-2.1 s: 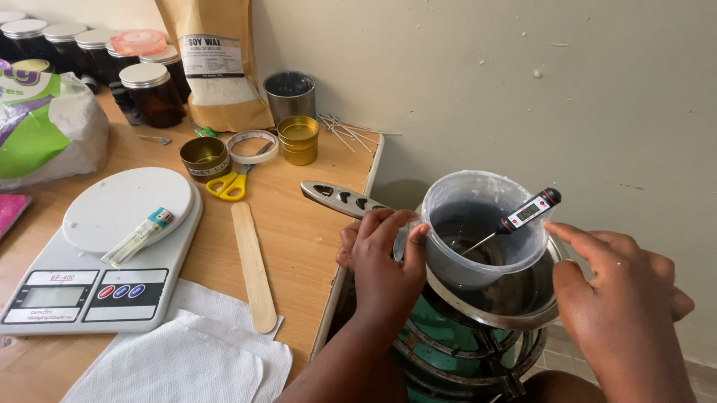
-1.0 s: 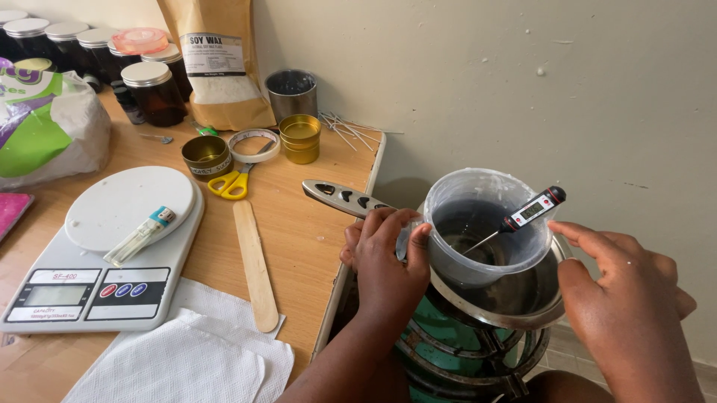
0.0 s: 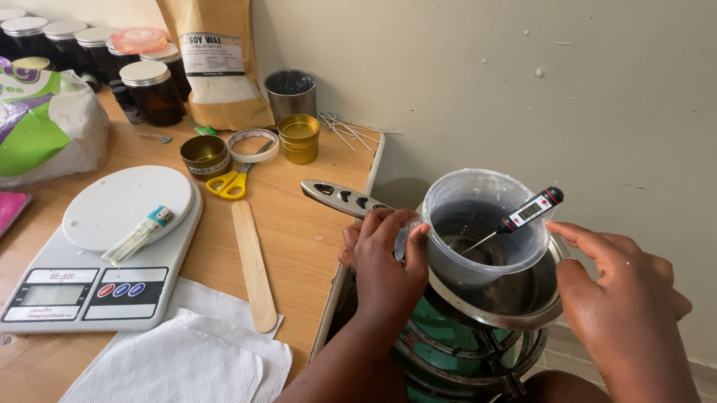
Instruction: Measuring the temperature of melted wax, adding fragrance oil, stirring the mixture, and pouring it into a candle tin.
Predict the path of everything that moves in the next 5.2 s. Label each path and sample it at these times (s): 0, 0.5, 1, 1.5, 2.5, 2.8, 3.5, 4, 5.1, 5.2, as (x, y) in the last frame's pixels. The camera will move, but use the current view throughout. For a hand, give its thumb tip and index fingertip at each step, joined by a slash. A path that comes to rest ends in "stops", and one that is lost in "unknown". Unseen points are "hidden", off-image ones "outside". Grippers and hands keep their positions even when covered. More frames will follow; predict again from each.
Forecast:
right hand: (579, 267)/(546, 231) (575, 262)/(548, 234) (576, 246)/(600, 199) (562, 236)/(577, 214) (585, 260)/(548, 233) (587, 260)/(545, 236) (580, 259)/(547, 236) (577, 244)/(609, 202) (568, 248)/(574, 191) (567, 247)/(572, 191)

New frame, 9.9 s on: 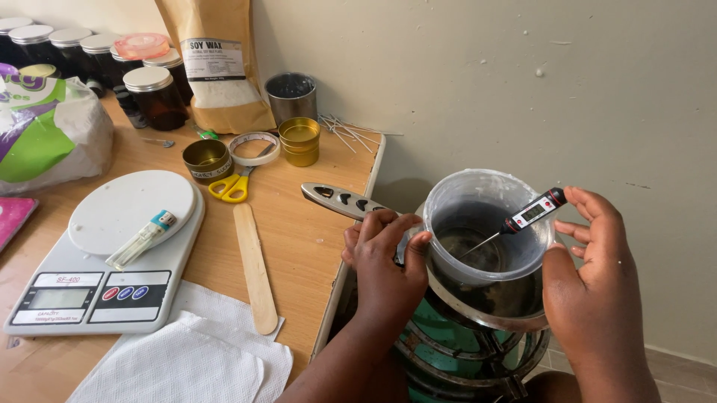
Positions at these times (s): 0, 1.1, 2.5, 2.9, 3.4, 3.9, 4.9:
right hand: (560, 248)/(570, 193) (560, 236)/(551, 240) (555, 238)/(575, 187) (553, 238)/(571, 192) stops

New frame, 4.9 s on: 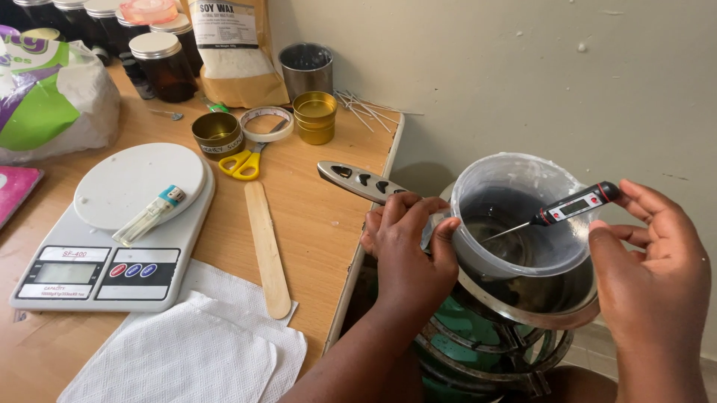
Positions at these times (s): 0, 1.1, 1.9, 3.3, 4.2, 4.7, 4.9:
left hand: (451, 220)/(451, 211) (451, 222)/(450, 211) (452, 221)/(450, 212) (449, 220)/(433, 211) (455, 220)/(447, 210) stops

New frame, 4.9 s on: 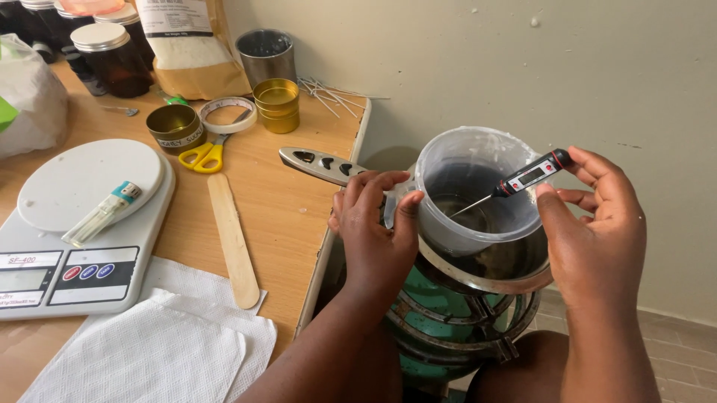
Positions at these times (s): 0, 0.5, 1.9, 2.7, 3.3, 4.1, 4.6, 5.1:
left hand: (419, 193)/(410, 181) (415, 192)/(409, 186) (417, 193)/(411, 187) (417, 192)/(412, 190) (417, 194)/(411, 188) (416, 194)/(397, 176) stops

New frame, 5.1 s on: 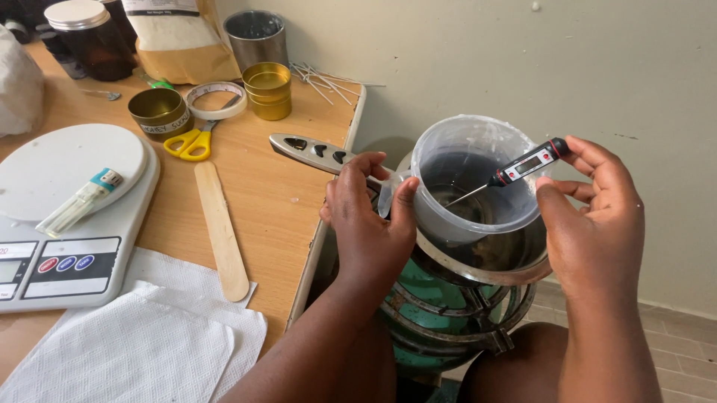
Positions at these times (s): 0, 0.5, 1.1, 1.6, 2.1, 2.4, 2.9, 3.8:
left hand: (413, 184)/(387, 165) (412, 183)/(388, 164) (405, 180)/(393, 173) stops

